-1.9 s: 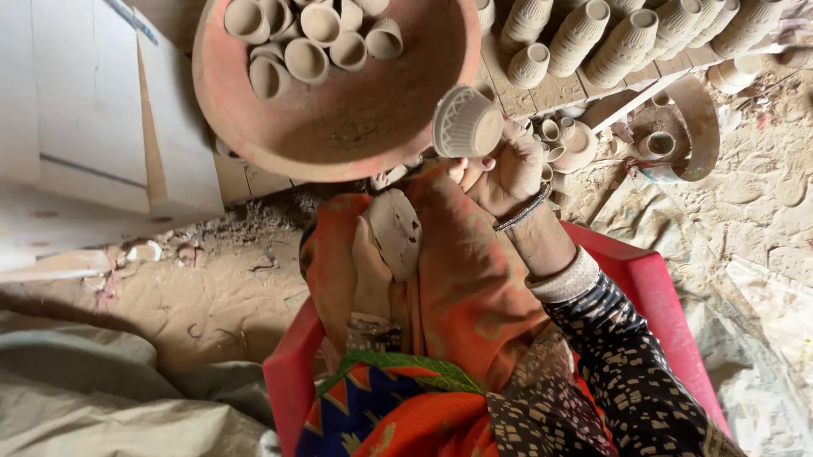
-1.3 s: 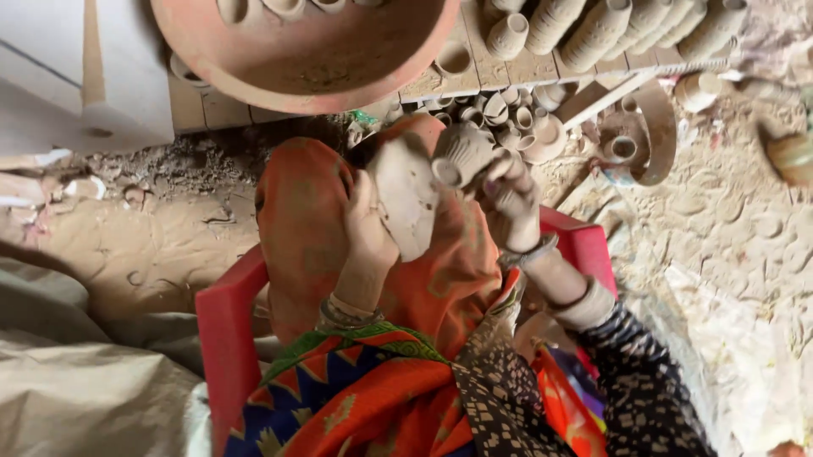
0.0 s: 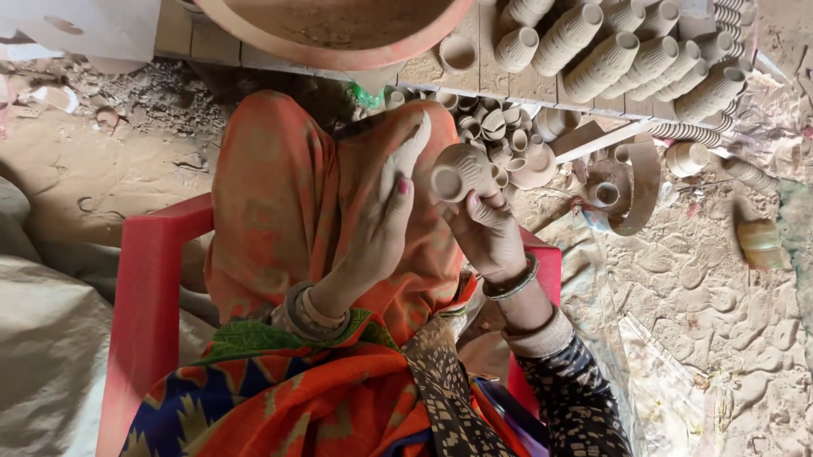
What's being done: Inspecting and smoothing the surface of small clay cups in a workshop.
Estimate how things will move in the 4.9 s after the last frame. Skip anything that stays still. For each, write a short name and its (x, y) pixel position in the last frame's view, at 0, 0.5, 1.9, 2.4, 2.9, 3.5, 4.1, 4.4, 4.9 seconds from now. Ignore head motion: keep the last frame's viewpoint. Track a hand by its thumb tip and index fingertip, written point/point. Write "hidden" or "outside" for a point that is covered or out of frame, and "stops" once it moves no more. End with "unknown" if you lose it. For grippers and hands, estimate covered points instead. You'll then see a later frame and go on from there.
small patterned clay cup: (460, 174) (471, 159) (457, 174) (468, 167) (465, 175) stops
worn piece of sandpaper: (406, 155) (422, 175) (415, 168) (449, 191) (441, 180) (446, 187) (445, 191) (408, 151) (442, 170)
left hand: (403, 178)/(417, 131) (459, 217)/(459, 171) (418, 180)/(427, 139) (457, 210)/(458, 174) (450, 200)/(450, 168) (453, 206)/(455, 173) (458, 208)/(453, 175) (415, 168)/(422, 129) (450, 192)/(447, 141)
right hand: (472, 198)/(468, 170) (478, 192)/(473, 175) (496, 180)/(472, 158) (489, 174)/(481, 162) (483, 176)/(475, 164) (481, 177)/(475, 169) (485, 178)/(480, 173) (495, 181)/(488, 163) (475, 189)/(466, 185)

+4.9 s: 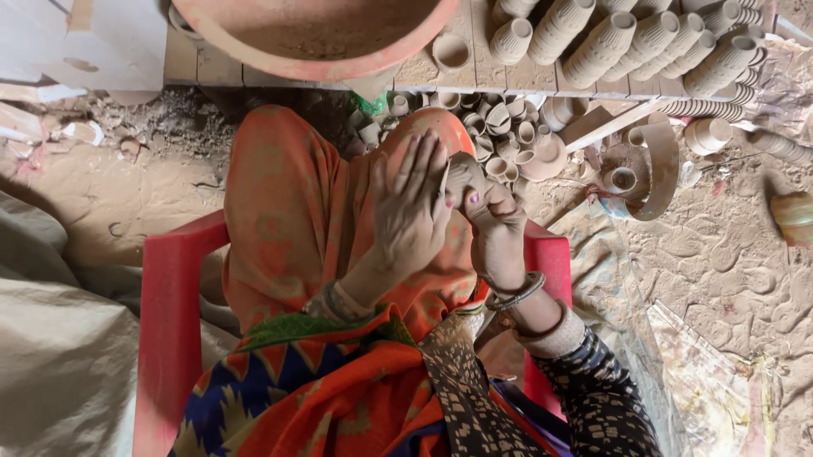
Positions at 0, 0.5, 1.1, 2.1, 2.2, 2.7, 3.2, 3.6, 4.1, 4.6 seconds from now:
small patterned clay cup: (464, 179) (453, 190) (461, 203) (459, 209) (456, 207) (459, 210) (416, 220) (431, 213) (446, 210) (431, 214)
worn piece of sandpaper: (442, 178) (396, 155) (419, 189) (416, 197) (422, 195) (415, 194) (414, 192) (394, 180) (410, 189) (399, 203)
left hand: (452, 198)/(444, 149) (395, 166)/(405, 146) (457, 220)/(458, 177) (456, 223)/(449, 187) (444, 213)/(441, 175) (449, 220)/(445, 179) (400, 183)/(422, 174) (373, 190)/(390, 190) (440, 217)/(439, 176) (399, 191)/(421, 182)
right hand: (476, 194)/(467, 190) (481, 202)/(468, 188) (463, 209)/(460, 207) (461, 216)/(455, 207) (459, 218)/(456, 213) (455, 219)/(450, 205) (441, 241)/(434, 227) (449, 236)/(442, 218) (449, 227)/(447, 222) (445, 235)/(440, 215)

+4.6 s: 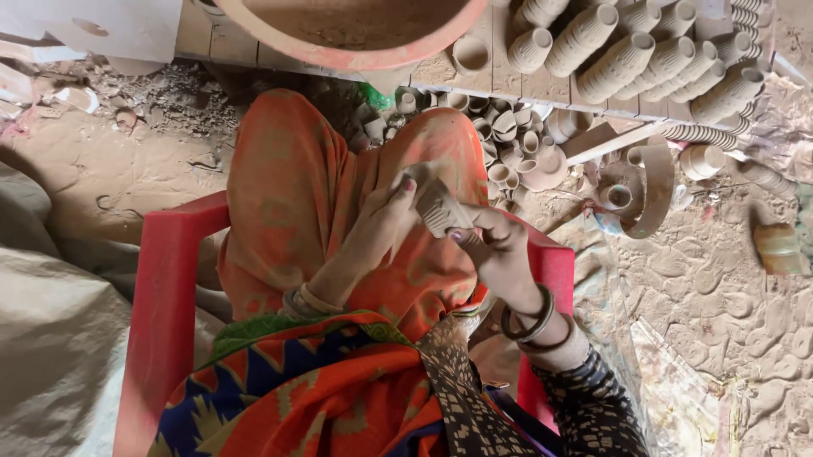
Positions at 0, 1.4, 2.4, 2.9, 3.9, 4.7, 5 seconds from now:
small patterned clay cup: (442, 211) (459, 207) (437, 215) (445, 207) (444, 195) (459, 199) (450, 188)
worn piece of sandpaper: (409, 197) (443, 181) (411, 176) (414, 179) (414, 216) (427, 191) (430, 243)
left hand: (411, 185)/(433, 178) (453, 209)/(452, 178) (408, 180)/(427, 171) (404, 184)/(422, 168) (398, 170)/(437, 156) (409, 184)/(431, 161) (407, 189)/(436, 173)
right hand: (454, 233)/(451, 212) (457, 224)/(454, 213) (451, 241)/(447, 225) (455, 235)/(450, 217) (470, 204)/(464, 178) (457, 218)/(465, 171) (455, 213)/(479, 168)

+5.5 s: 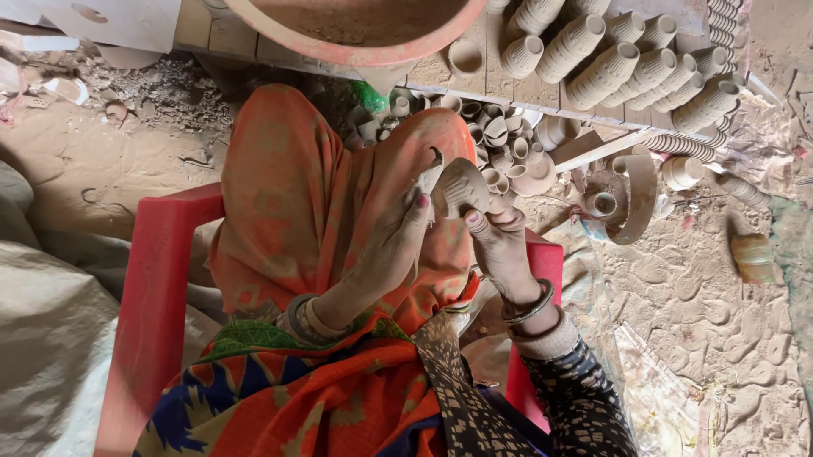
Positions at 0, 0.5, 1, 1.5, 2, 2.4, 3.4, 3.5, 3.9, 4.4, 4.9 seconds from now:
small patterned clay cup: (460, 189) (464, 187) (467, 187) (459, 191) (468, 187) (467, 192) (432, 214) (464, 210) (428, 214) (445, 214) (470, 216)
worn piece of sandpaper: (428, 180) (433, 172) (417, 181) (431, 171) (436, 165) (420, 184) (422, 164) (422, 182) (393, 171) (422, 172) (438, 185)
left hand: (423, 200)/(434, 162) (446, 224)/(449, 177) (459, 216)/(456, 179) (434, 188)/(439, 162) (446, 218)/(451, 176) (453, 232)/(452, 186) (427, 182)/(433, 144) (453, 210)/(457, 162) (442, 199)/(440, 152) (437, 207)/(442, 165) (464, 231)/(468, 182)
right hand: (463, 220)/(460, 200) (460, 220)/(459, 198) (463, 214)/(463, 209) (465, 215)/(463, 205) (462, 220)/(463, 201) (455, 220)/(456, 212) (436, 237)/(436, 218) (446, 232)/(446, 212) (436, 245)/(430, 225) (438, 238)/(437, 222) (449, 233)/(446, 221)

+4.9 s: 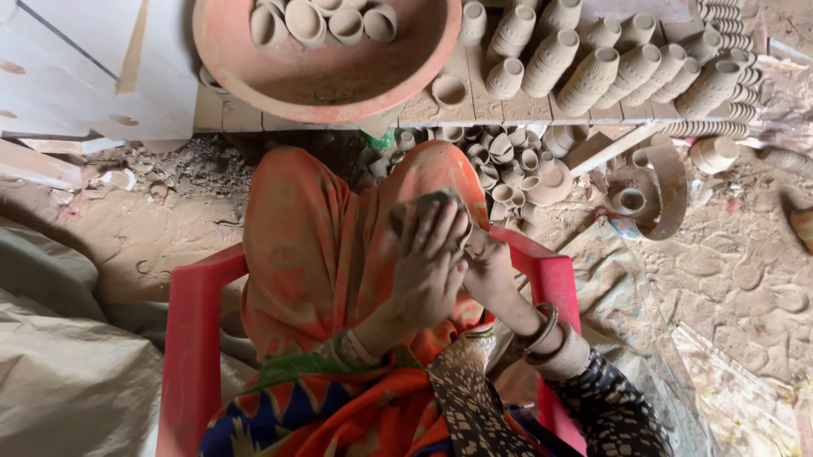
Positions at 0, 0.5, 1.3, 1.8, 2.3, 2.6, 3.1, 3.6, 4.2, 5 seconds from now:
small patterned clay cup: (467, 236) (456, 229) (445, 237) (440, 230) (439, 248) (450, 231) (443, 232) (457, 207) (456, 224) (419, 242)
worn piece of sandpaper: (426, 213) (434, 196) (428, 206) (405, 196) (425, 197) (429, 211) (420, 206) (405, 180) (405, 230) (419, 273)
left hand: (457, 252)/(453, 206) (451, 238)/(454, 207) (436, 225)/(441, 192) (392, 205)/(412, 202) (425, 215)/(435, 187) (435, 231)/(439, 199) (423, 223)/(428, 188) (384, 195)/(394, 210) (452, 253)/(448, 206) (392, 211)/(427, 214)
right hand: (450, 255)/(444, 244) (453, 253)/(445, 241) (449, 252)/(449, 241) (445, 256)/(440, 238) (437, 268)/(429, 254) (444, 258)/(436, 243) (447, 254)/(443, 238) (463, 245)/(463, 233) (461, 254)/(461, 251) (437, 249)/(439, 221)

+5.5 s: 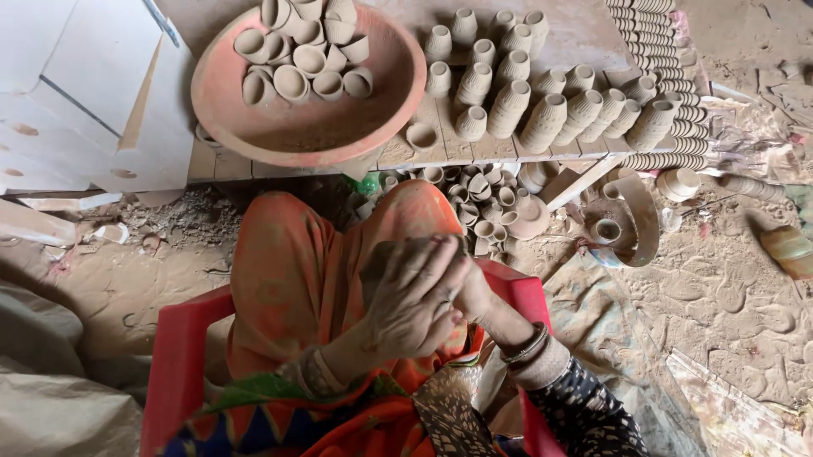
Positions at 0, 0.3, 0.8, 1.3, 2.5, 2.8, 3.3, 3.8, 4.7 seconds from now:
small patterned clay cup: hidden hidden hidden hidden (282, 9) (372, 97) (392, 158) (394, 175) (389, 213)
worn piece of sandpaper: (387, 258) (428, 277) (433, 235) (444, 230) (291, 80) (357, 151) (369, 200) (372, 216) (370, 253)
left hand: (454, 307)/(461, 260) (473, 353)/(503, 329) (451, 257)/(453, 219) (427, 233)/(438, 218) outside (379, 46)/(386, 16) (397, 125)/(406, 94) (402, 141)/(410, 115) (393, 178)/(410, 154)
right hand: (463, 259)/(442, 274) (469, 282)/(460, 281) (445, 277)/(446, 270) (457, 257)/(452, 268) (291, 367)/(281, 335) (404, 304)/(398, 286) (472, 271)/(468, 270) (476, 272)/(469, 266) (477, 273)/(468, 259)

